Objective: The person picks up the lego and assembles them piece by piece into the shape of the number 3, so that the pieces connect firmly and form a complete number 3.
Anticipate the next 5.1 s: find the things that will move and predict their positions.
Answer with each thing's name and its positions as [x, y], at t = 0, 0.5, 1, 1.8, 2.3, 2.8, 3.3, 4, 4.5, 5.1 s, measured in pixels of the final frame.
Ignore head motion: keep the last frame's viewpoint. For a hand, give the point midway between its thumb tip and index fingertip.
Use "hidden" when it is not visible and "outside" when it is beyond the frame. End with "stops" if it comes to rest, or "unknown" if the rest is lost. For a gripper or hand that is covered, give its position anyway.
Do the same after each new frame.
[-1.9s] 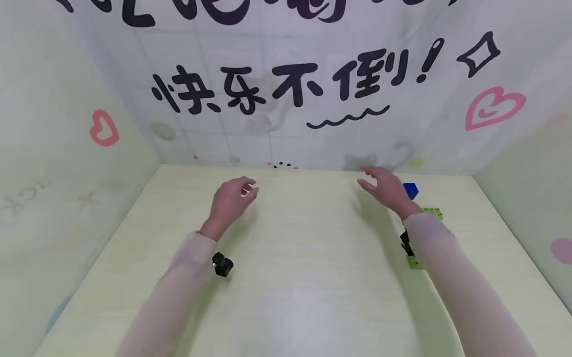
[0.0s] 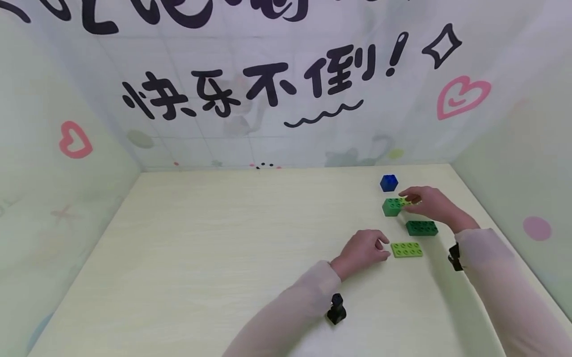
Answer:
green square lego brick: [391, 207] [391, 207] [391, 207] [391, 206] [400, 208] [409, 222] [413, 234] [416, 245] stops
right hand: [393, 202] [387, 203] [383, 204] [383, 205] [391, 209] [400, 221] [404, 234] [408, 246] stops

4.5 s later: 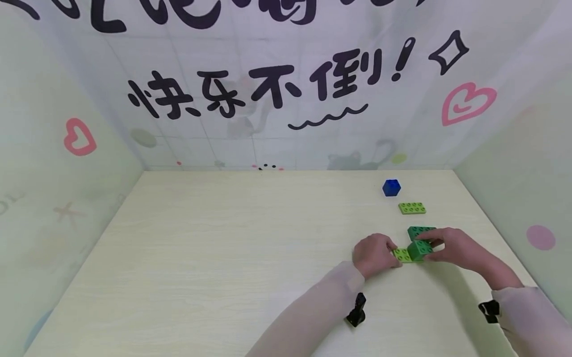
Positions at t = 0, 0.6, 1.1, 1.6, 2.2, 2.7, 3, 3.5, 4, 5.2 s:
dark green long lego brick: [421, 232] [421, 232] [421, 232] [421, 232] [421, 232] [424, 236] [424, 235] [425, 234] [422, 225] [417, 244]
right hand: [412, 252] [411, 251] [411, 252] [411, 243] [425, 229] [418, 236] [418, 237] [420, 235] [418, 225] [414, 242]

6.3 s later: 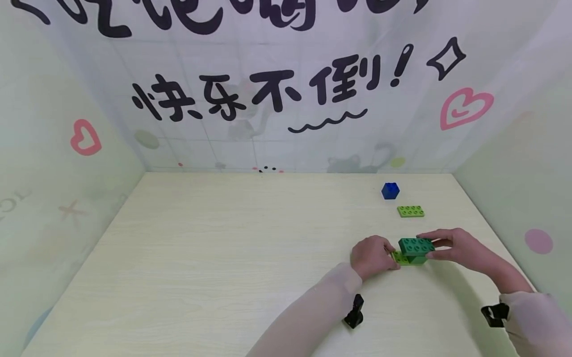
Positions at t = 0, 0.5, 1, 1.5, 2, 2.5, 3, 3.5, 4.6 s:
right hand: [414, 247] [413, 245] [412, 248] [411, 249] [411, 248] [412, 245] [413, 224] [399, 197] [383, 181]

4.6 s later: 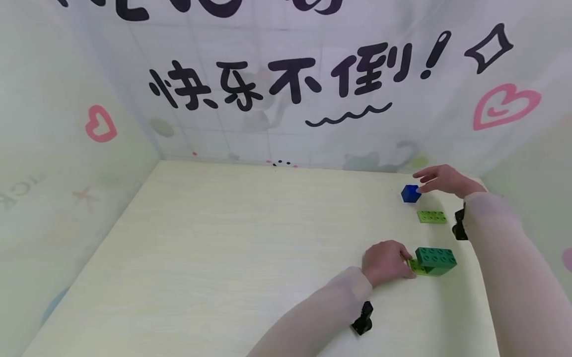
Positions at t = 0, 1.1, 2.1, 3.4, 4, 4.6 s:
blue square lego brick: [410, 193] [412, 189] [422, 194] [440, 225] [453, 242] [455, 250]
right hand: [406, 182] [405, 187] [415, 192] [432, 223] [445, 241] [451, 247]

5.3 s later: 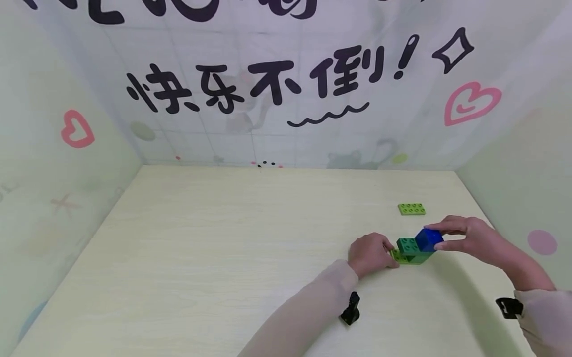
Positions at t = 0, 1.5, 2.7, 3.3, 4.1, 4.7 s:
lime green flat lego plate: [411, 209] [411, 209] [411, 209] [411, 208] [424, 200] [426, 203]
right hand: [421, 238] [420, 205] [405, 209] [404, 210] [420, 200] [423, 205]

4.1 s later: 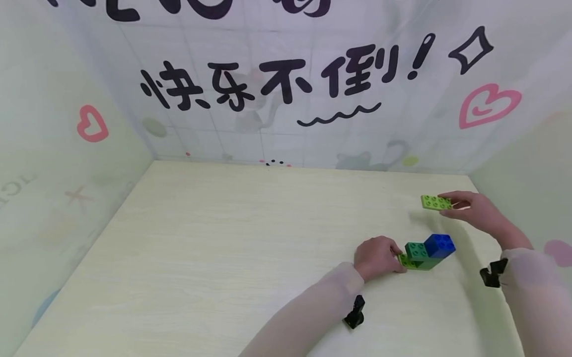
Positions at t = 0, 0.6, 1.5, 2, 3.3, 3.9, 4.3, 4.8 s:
lime green flat lego plate: [436, 203] [438, 207] [441, 231] [439, 237] stops
left hand: [396, 264] [396, 263] [396, 262] [396, 262] [395, 261] [394, 257] [396, 253] [406, 254]
right hand: [432, 204] [434, 209] [437, 233] [437, 239] [433, 239] [433, 237] [443, 247] [437, 259]

